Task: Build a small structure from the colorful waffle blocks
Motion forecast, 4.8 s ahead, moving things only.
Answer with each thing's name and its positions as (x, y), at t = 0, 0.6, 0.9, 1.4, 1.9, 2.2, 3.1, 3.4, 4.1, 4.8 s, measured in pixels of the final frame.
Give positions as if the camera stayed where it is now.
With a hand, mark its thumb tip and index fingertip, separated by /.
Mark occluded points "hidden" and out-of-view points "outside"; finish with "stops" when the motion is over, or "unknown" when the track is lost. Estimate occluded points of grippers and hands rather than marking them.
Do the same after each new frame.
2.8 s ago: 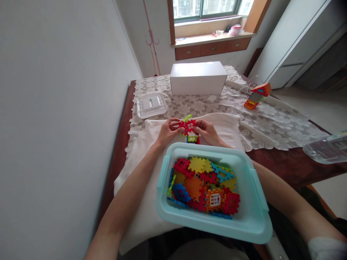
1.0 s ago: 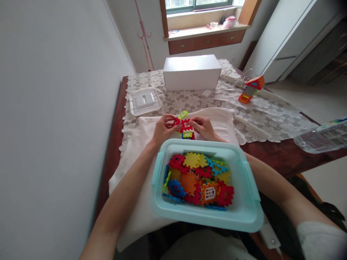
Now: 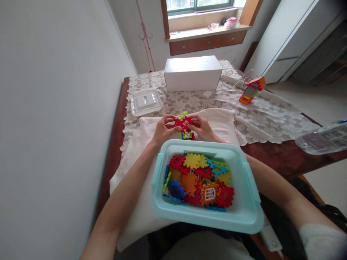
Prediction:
lime green waffle block: (183, 115) (181, 114) (182, 114) (184, 115) (183, 117) (184, 116) (184, 118) (185, 119) (188, 124) (192, 120)
red window waffle block: (186, 123) (188, 120) (187, 124) (187, 124) (187, 125) (187, 126) (187, 128) (184, 129) (186, 132) (182, 131)
left hand: (183, 128)/(175, 119) (182, 126)/(175, 119) (181, 124)/(175, 120) (183, 127)/(177, 120) (182, 127)/(176, 119) (184, 128)/(176, 118) (186, 128)/(176, 117) (184, 128)/(176, 118) (187, 135)/(182, 119) (183, 128)/(175, 118)
right hand: (186, 126)/(188, 120) (188, 123)/(189, 123) (190, 126)/(188, 122) (186, 126)/(189, 119) (186, 126)/(187, 122) (187, 127)/(187, 121) (185, 129)/(185, 126) (190, 121)/(191, 115) (184, 130)/(180, 120) (194, 120)/(194, 115)

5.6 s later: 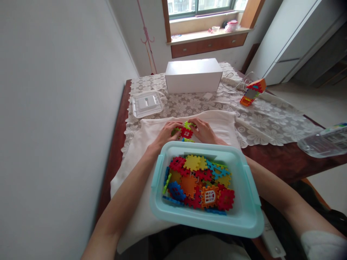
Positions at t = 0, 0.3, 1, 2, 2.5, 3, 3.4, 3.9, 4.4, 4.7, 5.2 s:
right hand: (191, 127)/(188, 126) (192, 126)/(187, 125) (193, 127)/(188, 126) (194, 125)/(189, 121) (192, 127)/(188, 124) (191, 127)/(187, 125) (192, 127)/(186, 126) (194, 124)/(190, 119) (192, 120)/(193, 123) (190, 125)/(189, 128) (190, 127)/(192, 131)

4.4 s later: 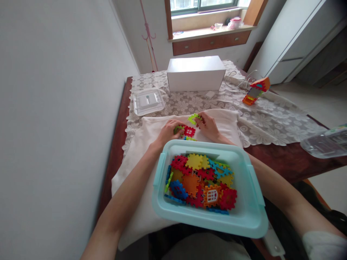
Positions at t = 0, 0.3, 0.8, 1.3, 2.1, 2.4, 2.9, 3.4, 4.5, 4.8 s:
lime green waffle block: (194, 118) (192, 123) (192, 123) (192, 123) (184, 120) (184, 120) (185, 120) stops
yellow waffle block: (195, 162) (195, 162) (195, 162) (195, 162) (195, 162) (194, 163) (198, 116) (191, 128) stops
left hand: (183, 131)/(186, 127) (183, 131)/(186, 127) (183, 131)/(187, 128) (183, 131)/(186, 127) (185, 131)/(177, 126) (184, 132)/(177, 124) (185, 133)/(179, 123) (186, 132)/(186, 119) stops
right hand: (194, 119)/(195, 122) (192, 123)/(191, 126) (192, 125)/(194, 130) (198, 115)/(197, 116) (203, 157)/(202, 158) (203, 165)/(203, 169) (202, 115)/(195, 116) (195, 125)/(191, 126) (193, 126)/(189, 128) (193, 128)/(189, 129)

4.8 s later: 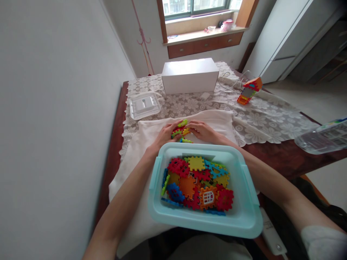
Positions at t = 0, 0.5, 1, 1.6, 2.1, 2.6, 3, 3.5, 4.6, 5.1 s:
yellow waffle block: (186, 132) (186, 132) (185, 132) (187, 124) (186, 127) (185, 130) stops
right hand: (189, 130)/(185, 132) (187, 129)/(185, 131) (187, 128)/(186, 130) (194, 124)/(189, 121) (189, 126)/(187, 127) (187, 129)/(182, 128) (188, 129)/(181, 128) (188, 129)/(181, 128) (192, 129)/(184, 130) (188, 132)/(182, 127)

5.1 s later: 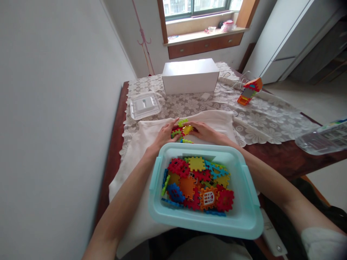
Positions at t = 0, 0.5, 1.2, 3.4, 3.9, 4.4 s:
red, blue and green waffle block assembly: (177, 132) (177, 132) (179, 132) (182, 131) stops
lime green waffle block: (183, 122) (183, 123) (182, 123) (179, 120) (177, 117) (176, 122)
red window waffle block: (182, 129) (181, 130) (183, 129) (183, 123) (182, 118) (181, 121)
yellow waffle block: (188, 130) (188, 129) (189, 129) (187, 122) (186, 115) (186, 118)
left hand: (180, 136)/(180, 118) (181, 137)/(180, 122) (184, 137)/(177, 125) (179, 139)/(176, 126) (181, 134)/(175, 120) (179, 132)/(178, 124)

